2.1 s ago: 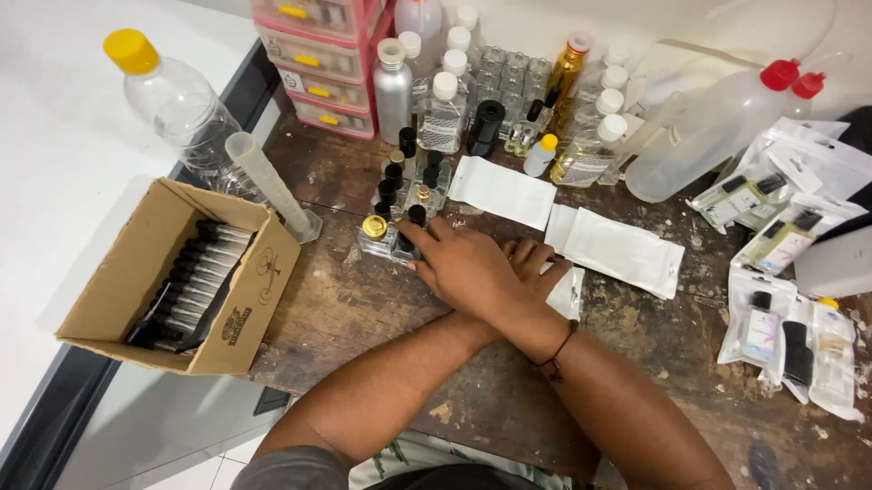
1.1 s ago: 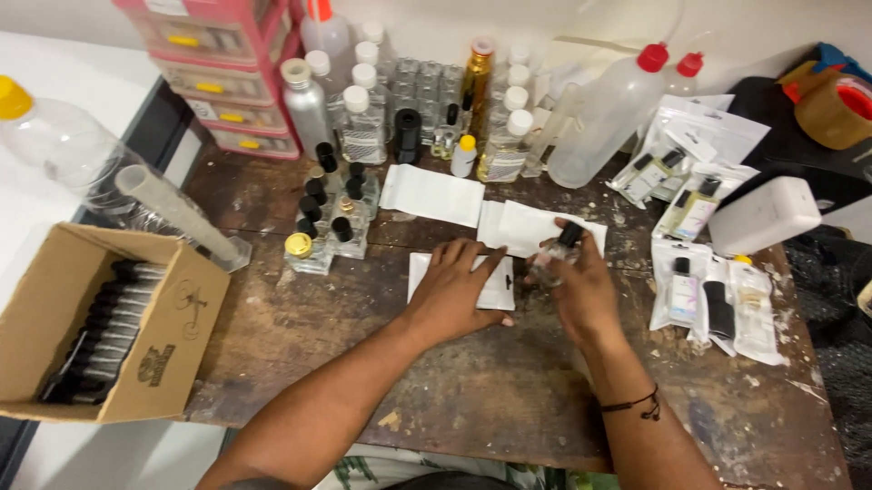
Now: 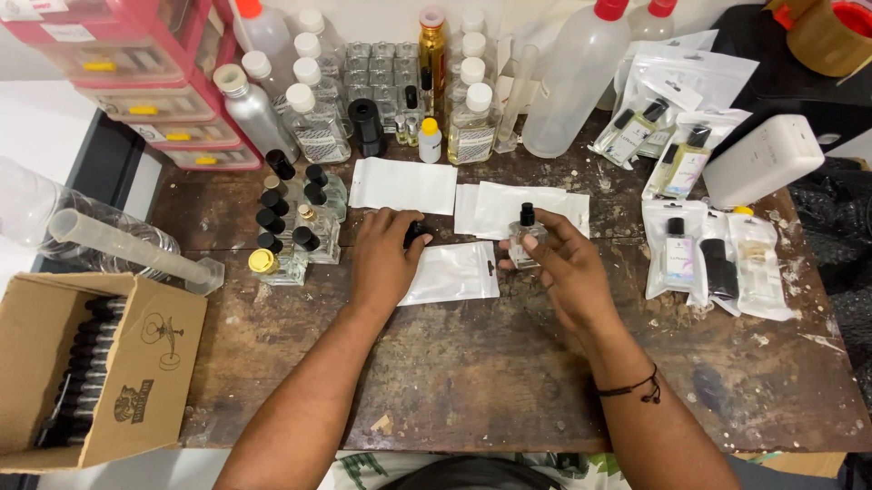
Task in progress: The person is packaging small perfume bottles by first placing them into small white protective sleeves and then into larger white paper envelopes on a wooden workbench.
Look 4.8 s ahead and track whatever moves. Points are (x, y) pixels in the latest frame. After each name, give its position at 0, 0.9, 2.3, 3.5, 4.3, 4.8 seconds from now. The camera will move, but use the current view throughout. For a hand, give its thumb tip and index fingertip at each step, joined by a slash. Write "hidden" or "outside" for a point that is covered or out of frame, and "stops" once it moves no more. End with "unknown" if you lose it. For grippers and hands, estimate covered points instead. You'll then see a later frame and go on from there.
square clear glass perfume bottle: (526, 244) (491, 277) (502, 275) (517, 284) (499, 271) (461, 287)
left hand: (425, 235)/(419, 220) (482, 280)/(484, 246) (490, 292)/(492, 263) (381, 238)/(431, 218) (443, 252)/(454, 231) (440, 250)/(478, 233)
right hand: (535, 241)/(535, 216) (506, 255)/(484, 249) (529, 250)/(490, 240) (523, 248)/(502, 270) (483, 283)/(496, 250) (475, 277)/(468, 251)

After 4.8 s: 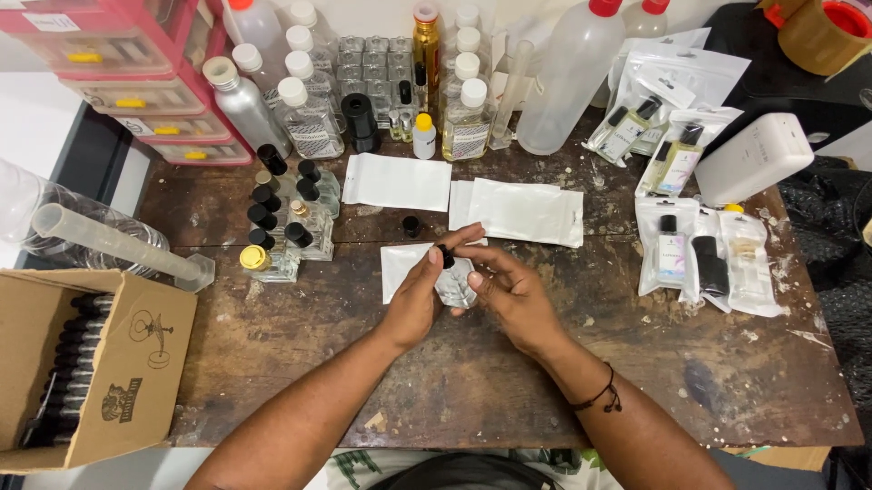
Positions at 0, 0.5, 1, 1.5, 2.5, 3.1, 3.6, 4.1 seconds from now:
square clear glass perfume bottle: (455, 283) (445, 286) (425, 267) (430, 272) (450, 274) (520, 231) (510, 239) (462, 287)
black perfume bottle cap: (410, 225) (410, 225) (410, 225) (410, 225) (410, 225) (410, 225) (411, 224) (452, 250)
white sleeve pouch with hang slot: (416, 269) (416, 269) (416, 269) (416, 269) (416, 269) (446, 271) (438, 279) (438, 279)
left hand: (433, 247)/(472, 229) (435, 245)/(466, 232) (410, 237)/(423, 212) (416, 240)/(416, 205) (459, 269)/(447, 215) (477, 301)/(465, 236) (423, 237)/(414, 203) (448, 245)/(448, 227)
right hand: (469, 273)/(461, 247) (446, 294)/(451, 261) (564, 246)/(564, 201) (548, 256)/(541, 212) (453, 296)/(459, 261) (544, 226)/(547, 194) (520, 239)/(534, 198) (462, 293)/(474, 220)

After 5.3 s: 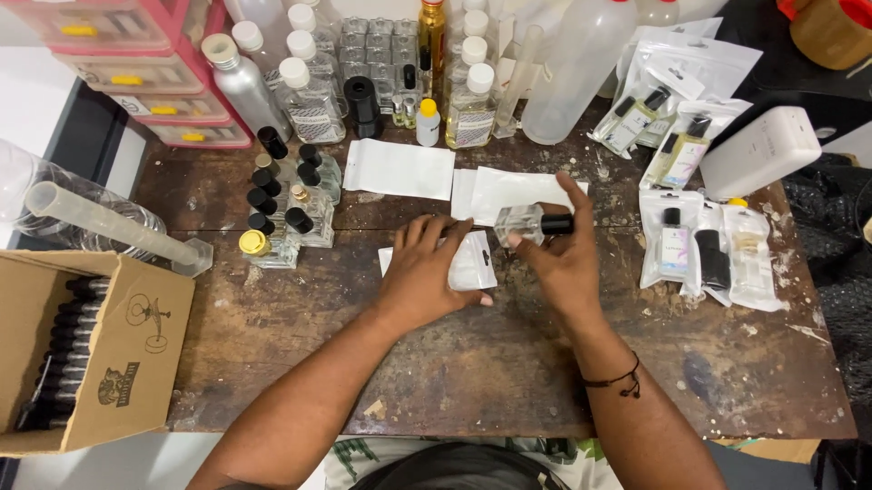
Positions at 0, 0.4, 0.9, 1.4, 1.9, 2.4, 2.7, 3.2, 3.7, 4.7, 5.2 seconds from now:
square clear glass perfume bottle: (518, 225) (533, 225) (505, 238) (500, 243) (496, 245) (498, 248) (495, 250) (483, 254) (480, 262) (472, 261) (467, 263)
black perfume bottle cap: (556, 223) (574, 219) (543, 229) (540, 232) (534, 235) (534, 237) (531, 239) (519, 245) (515, 249) (509, 253) (499, 260)
white sleeve pouch with hang slot: (450, 264) (453, 255) (451, 246) (450, 251) (445, 253) (446, 255) (449, 256) (446, 260) (449, 266) (429, 269) (428, 271)
left hand: (483, 298)/(468, 224) (482, 283)/(470, 226) (478, 270)/(468, 216) (480, 270)/(471, 217) (477, 271)/(467, 220) (479, 272)/(469, 224) (478, 271)/(471, 227) (473, 275)/(470, 229) (469, 285)/(476, 239) (449, 277)/(452, 242) (446, 275)/(450, 243)
right hand: (511, 244)/(563, 178) (536, 220)/(565, 186) (516, 231)/(526, 217) (508, 236)/(523, 222) (509, 241)/(520, 227) (509, 243)/(516, 233) (503, 249)/(513, 234) (491, 256)/(502, 241) (490, 261)/(499, 244) (474, 263)/(494, 241) (465, 270)/(487, 245)

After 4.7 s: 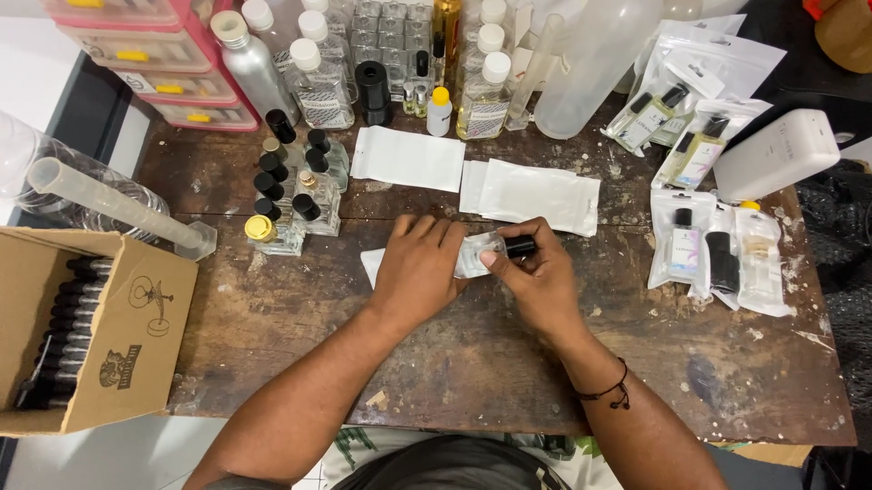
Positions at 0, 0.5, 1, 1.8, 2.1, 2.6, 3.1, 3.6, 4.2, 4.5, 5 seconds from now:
black perfume bottle cap: (520, 246) (510, 254) (503, 260) (525, 238) (517, 237) (506, 249) (525, 235) (520, 237) (515, 242) (526, 239) (521, 239)
white sleeve pouch with hang slot: (436, 260) (436, 262) (434, 260) (441, 259) (442, 262) (442, 270) (445, 255) (447, 256) (444, 255) (453, 253) (454, 259)
left hand: (456, 269)/(460, 233) (453, 267)/(458, 235) (450, 254)/(453, 236) (467, 274)/(462, 234) (462, 280)/(465, 242) (452, 290)/(470, 242) (472, 269)/(471, 223) (464, 274)/(476, 228) (467, 270)/(477, 217) (475, 279)/(480, 225) (468, 276)/(469, 240)
right hand: (483, 255)/(503, 234) (473, 262)/(496, 237) (470, 261)/(493, 242) (497, 242)/(513, 214) (493, 247)/(506, 202) (477, 269)/(482, 216) (494, 241)/(504, 206) (493, 244)/(498, 217) (498, 240)/(505, 229) (505, 235)/(514, 221) (498, 237)/(508, 218)

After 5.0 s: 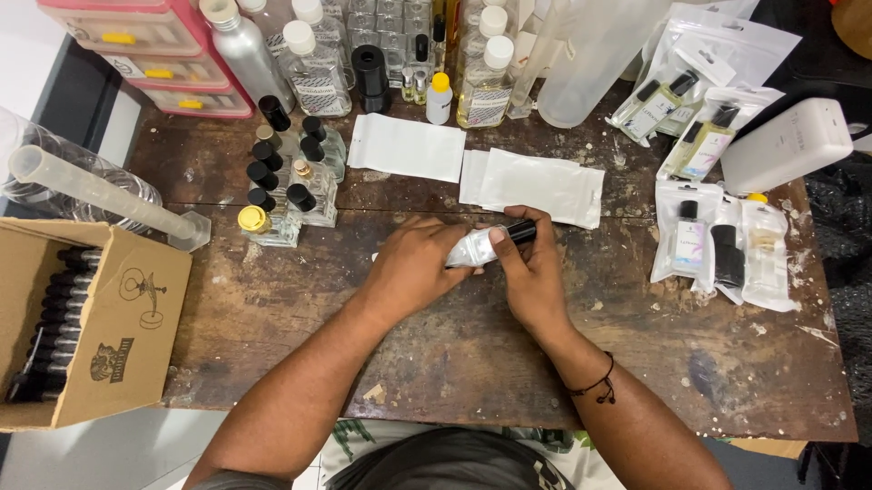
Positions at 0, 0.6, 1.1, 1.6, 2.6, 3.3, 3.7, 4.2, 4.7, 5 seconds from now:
square clear glass perfume bottle: (485, 242) (481, 241) (468, 243) (485, 234) (480, 240) (483, 249) (472, 264) (470, 259) (497, 244) (515, 239)
black perfume bottle cap: (522, 231) (516, 231) (503, 237) (522, 227) (517, 235) (523, 241) (511, 253) (505, 245) (524, 225) (553, 212)
white sleeve pouch with hang slot: (452, 252) (444, 248) (441, 246) (442, 242) (440, 244) (462, 263) (459, 278) (458, 274) (445, 300) (442, 290)
left hand: (467, 269)/(468, 233) (467, 270)/(473, 221) (468, 268)/(464, 224) (459, 261)/(465, 223) (456, 263)/(463, 224) (471, 288)/(477, 230) (470, 300)/(459, 259) (484, 297)/(474, 273) (480, 293)/(477, 260) (463, 282)/(466, 257)
right hand: (497, 229)/(508, 210) (490, 244)/(506, 212) (481, 252)/(493, 214) (499, 232)/(510, 197) (489, 253)/(501, 224) (489, 241)/(509, 235) (494, 244)/(490, 228) (495, 249)/(497, 226) (520, 228)/(520, 214) (552, 215)/(550, 204)

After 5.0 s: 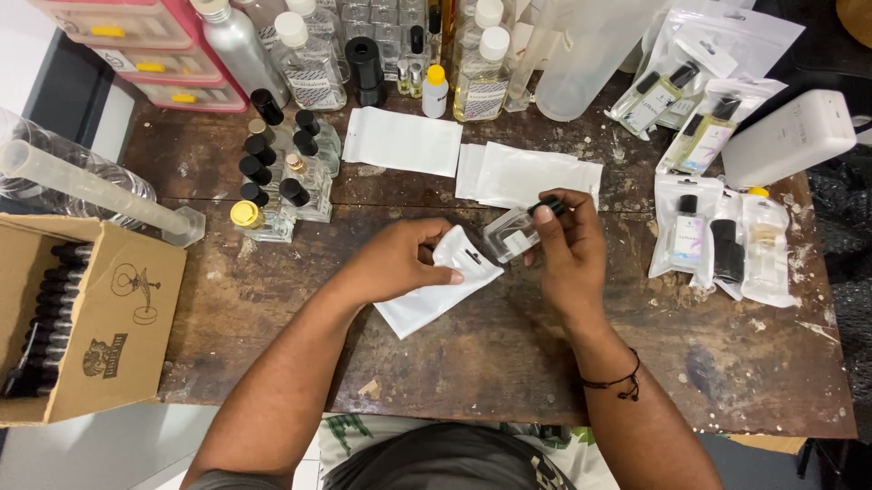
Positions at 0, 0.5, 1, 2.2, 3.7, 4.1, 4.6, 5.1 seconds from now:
square clear glass perfume bottle: (511, 234) (515, 232) (520, 227) (497, 238) (474, 247) (480, 247) (471, 254) (475, 260)
black perfume bottle cap: (549, 207) (547, 205) hidden (541, 248) (508, 252) (517, 248) (508, 258) (512, 263)
white sleeve pouch with hang slot: (437, 286) (436, 279) (429, 263) (441, 235) (414, 239) (429, 241) (418, 245) (421, 246)
left hand: (457, 277)/(461, 252) (454, 269)/(449, 241) (467, 258)/(480, 222) (462, 263)/(457, 199) (453, 274)/(468, 211) (445, 274)/(460, 215) (453, 279)/(464, 210) (450, 279)/(460, 222)
right hand: (547, 210)/(546, 199) (559, 207)/(544, 195) (564, 211)/(548, 199) (496, 266)/(520, 218) (476, 266)/(486, 224) (480, 264)/(483, 229) (471, 276)/(479, 236) (474, 278)/(486, 242)

